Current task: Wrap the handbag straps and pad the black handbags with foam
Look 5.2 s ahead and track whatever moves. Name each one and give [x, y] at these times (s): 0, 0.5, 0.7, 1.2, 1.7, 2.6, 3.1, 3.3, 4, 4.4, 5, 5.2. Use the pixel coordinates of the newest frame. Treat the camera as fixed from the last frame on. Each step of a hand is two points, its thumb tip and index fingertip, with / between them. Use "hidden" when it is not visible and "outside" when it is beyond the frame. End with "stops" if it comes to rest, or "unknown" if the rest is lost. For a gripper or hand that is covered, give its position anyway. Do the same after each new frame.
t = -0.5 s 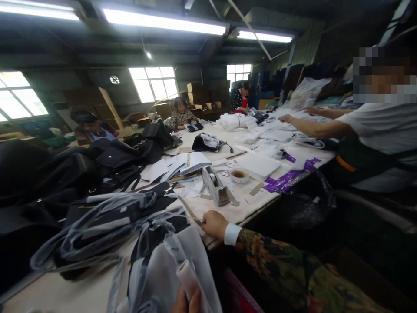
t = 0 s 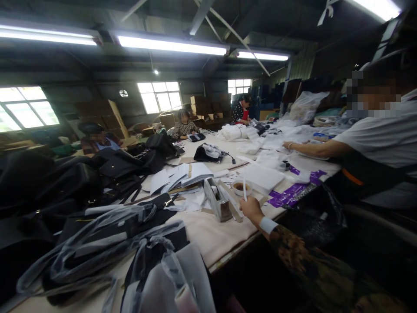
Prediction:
black handbag with white foam padding: hidden [162, 305] outside outside outside outside outside outside outside outside stops
coiled strap wrapped in foam: hidden [189, 305] outside outside outside outside outside outside outside outside outside outside
narrow paper strip: [245, 191] [202, 214] [200, 236] [208, 238] [220, 253] [212, 236] [204, 306] outside outside outside outside outside
right hand: [240, 196]/[239, 202] [219, 225]/[223, 226] [213, 238]/[217, 239] [194, 227]/[198, 230] [205, 226]/[208, 225] [218, 236]/[213, 238] [216, 302]/outside [207, 305]/outside outside outside outside outside

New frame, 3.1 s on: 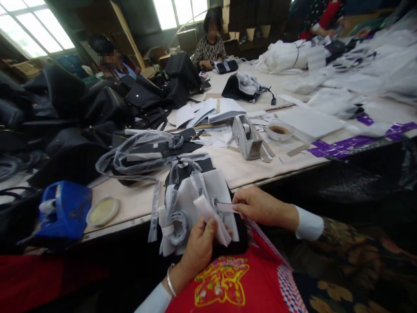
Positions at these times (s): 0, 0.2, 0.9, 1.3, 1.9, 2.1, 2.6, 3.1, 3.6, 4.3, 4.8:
black handbag with white foam padding: [197, 207] [195, 207] [186, 215] stops
coiled strap wrapped in foam: [207, 211] [207, 211] [208, 215] [207, 212] [210, 211] [209, 210] [207, 210] [212, 209] [209, 210] [205, 220] [204, 221]
narrow paper strip: [226, 208] [224, 211] [196, 218] [197, 217] [200, 218] [198, 219] [197, 220] [220, 214] [208, 219] [200, 222] [199, 223]
right hand: [235, 208]/[236, 214] [228, 208]/[231, 217] [208, 230]/[207, 226] [199, 228]/[202, 223] [204, 224]/[207, 221] [203, 224]/[207, 222] [200, 223]/[206, 226] [222, 212]/[217, 212] [216, 235]/[203, 226] [197, 223]/[201, 229] [195, 225]/[198, 226]

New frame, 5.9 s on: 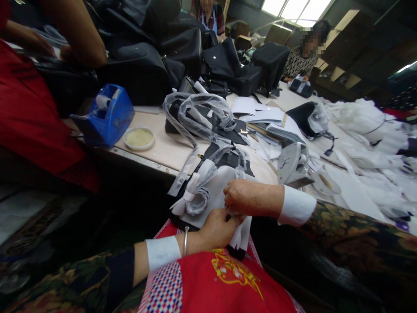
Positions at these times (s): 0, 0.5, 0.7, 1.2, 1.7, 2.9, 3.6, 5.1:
black handbag with white foam padding: [216, 191] [216, 191] [217, 189] [222, 191] [225, 193] [227, 192] [225, 194] [219, 191]
coiled strap wrapped in foam: [233, 214] [231, 208] [232, 208] [240, 211] [244, 208] [243, 203] [244, 204] [240, 208]
narrow paper strip: hidden hidden [228, 213] [237, 213] stops
left hand: [243, 216]/[243, 221] [236, 218]/[238, 225] [237, 217]/[237, 227] [244, 218]/[240, 227] [245, 217]/[243, 221] [250, 214]/[241, 217] [249, 215]/[240, 216] [237, 216]/[238, 222]
right hand: [230, 210]/[236, 212] [229, 219]/[233, 220] [234, 225]/[241, 227] [248, 225]/[238, 216] [264, 220]/[256, 217] [312, 181]/[305, 178] [310, 182]/[310, 188] [246, 224]/[237, 217]

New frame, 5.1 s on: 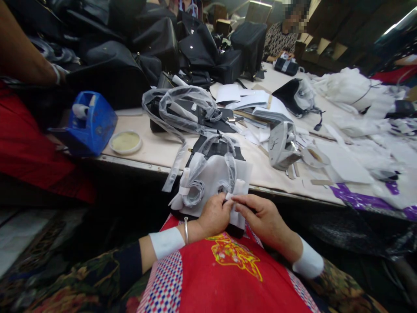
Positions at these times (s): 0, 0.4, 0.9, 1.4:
right hand: [238, 206]/[230, 202] [238, 224]/[231, 190] [239, 225]/[233, 196] [242, 227]/[235, 200]

